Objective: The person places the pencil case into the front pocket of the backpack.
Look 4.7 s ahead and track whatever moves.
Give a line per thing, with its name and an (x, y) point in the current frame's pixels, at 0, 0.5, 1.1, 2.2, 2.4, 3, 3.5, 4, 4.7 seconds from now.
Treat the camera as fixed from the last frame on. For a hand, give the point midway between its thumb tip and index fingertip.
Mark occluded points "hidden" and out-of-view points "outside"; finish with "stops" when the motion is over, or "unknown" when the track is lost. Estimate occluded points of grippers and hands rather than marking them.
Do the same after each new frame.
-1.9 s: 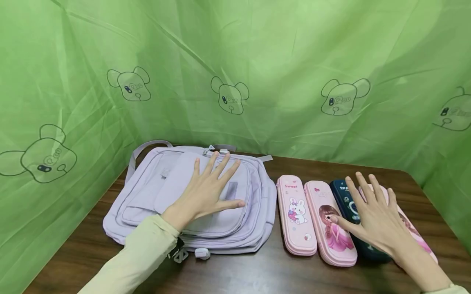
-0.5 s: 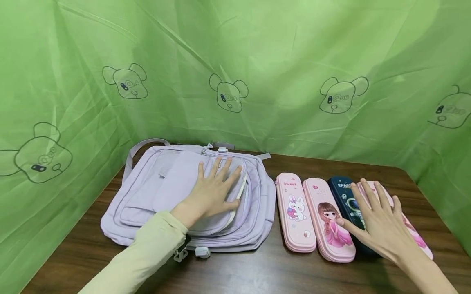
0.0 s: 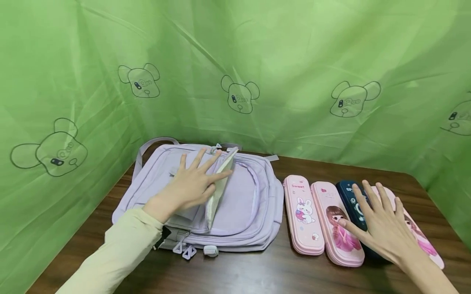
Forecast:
pink bunny pencil case: (303, 214) (303, 214) (303, 214) (303, 214) (299, 209) (285, 188) (246, 208) (237, 207) (222, 214)
left hand: (223, 177) (190, 180) (173, 190) unknown
right hand: (348, 205) (344, 204) (335, 203) (289, 220) (290, 220) (285, 207) (257, 226) (247, 225) (230, 230)

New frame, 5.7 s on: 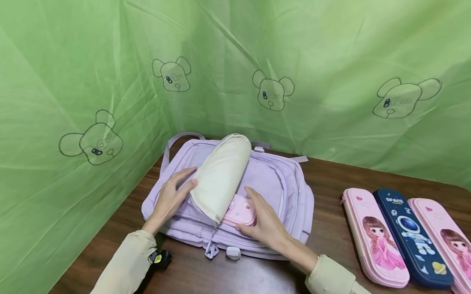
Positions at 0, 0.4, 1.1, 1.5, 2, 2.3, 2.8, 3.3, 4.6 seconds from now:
pink princess pencil case: (374, 237) (374, 237) (374, 237) (373, 234) (362, 231) (359, 221) (355, 181) (285, 193) (267, 189)
right hand: (241, 208) (249, 213) (366, 219) (370, 238) (358, 238) (360, 230) (355, 191) (296, 206) (289, 197)

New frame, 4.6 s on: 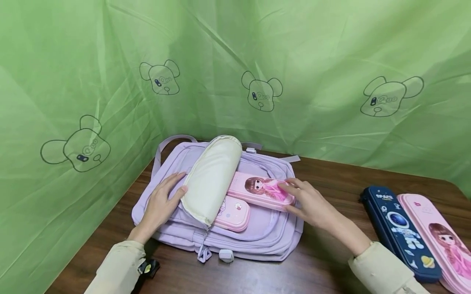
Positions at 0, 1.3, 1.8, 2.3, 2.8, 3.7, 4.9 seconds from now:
pink princess pencil case: (258, 189) (242, 187) (240, 186) (261, 198) stops
navy astronaut pencil case: (400, 231) (400, 231) (400, 231) (400, 231) (400, 231) (359, 199) (256, 183)
right hand: (280, 197) (251, 188) (249, 186) (337, 191) (401, 239) (366, 216) (268, 199)

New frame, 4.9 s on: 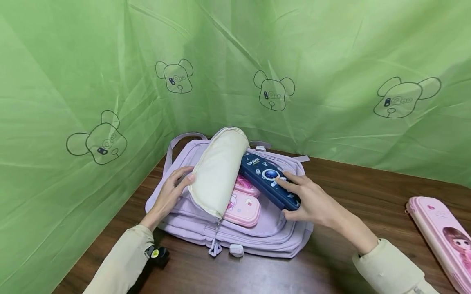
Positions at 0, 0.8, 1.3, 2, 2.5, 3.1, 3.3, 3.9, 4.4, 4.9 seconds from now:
lavender backpack: (230, 197) (242, 211) (247, 218) (247, 218) (248, 218) (247, 217) stops
navy astronaut pencil case: (269, 180) (256, 218) (268, 222) (265, 220) stops
pink princess pencil case: (447, 238) (447, 238) (447, 238) (447, 238) (447, 238) (447, 238) (447, 238) (447, 238) (447, 238) (462, 243)
left hand: (190, 172) (198, 178) (204, 184) (208, 183) (209, 184) unknown
right hand: (279, 197) (261, 230) (285, 233) (274, 225) (269, 222) (278, 226) (286, 228) (342, 225) (415, 229) (460, 245)

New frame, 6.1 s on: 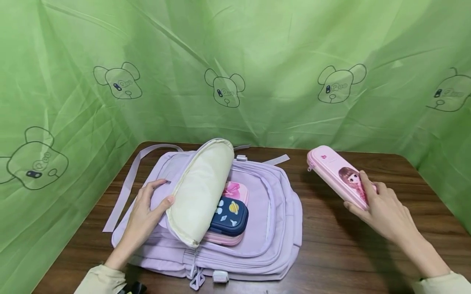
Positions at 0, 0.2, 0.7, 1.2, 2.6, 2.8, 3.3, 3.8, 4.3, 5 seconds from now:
pink princess pencil case: (344, 179) (336, 175) (323, 172) (316, 172) (304, 174) (304, 173) (302, 175) (297, 177) (295, 180) (292, 183)
right hand: (356, 188) (347, 186) (335, 182) (327, 181) (317, 184) (317, 184) (315, 186) (309, 188) (307, 191) (304, 194)

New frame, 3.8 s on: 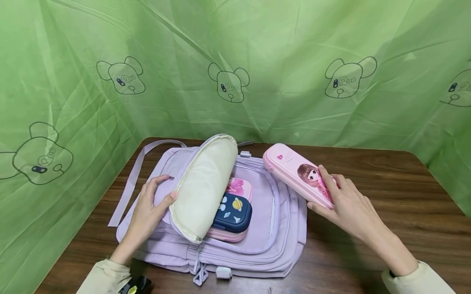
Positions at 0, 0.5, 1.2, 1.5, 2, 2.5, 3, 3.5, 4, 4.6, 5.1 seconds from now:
pink princess pencil case: (302, 176) (299, 178) (297, 181) (294, 183) (289, 186) (281, 188) (271, 188) (264, 186) (255, 184) stops
right hand: (315, 186) (312, 189) (309, 192) (307, 193) (302, 195) (294, 198) (286, 198) (278, 195) (267, 191) (268, 185) (282, 185)

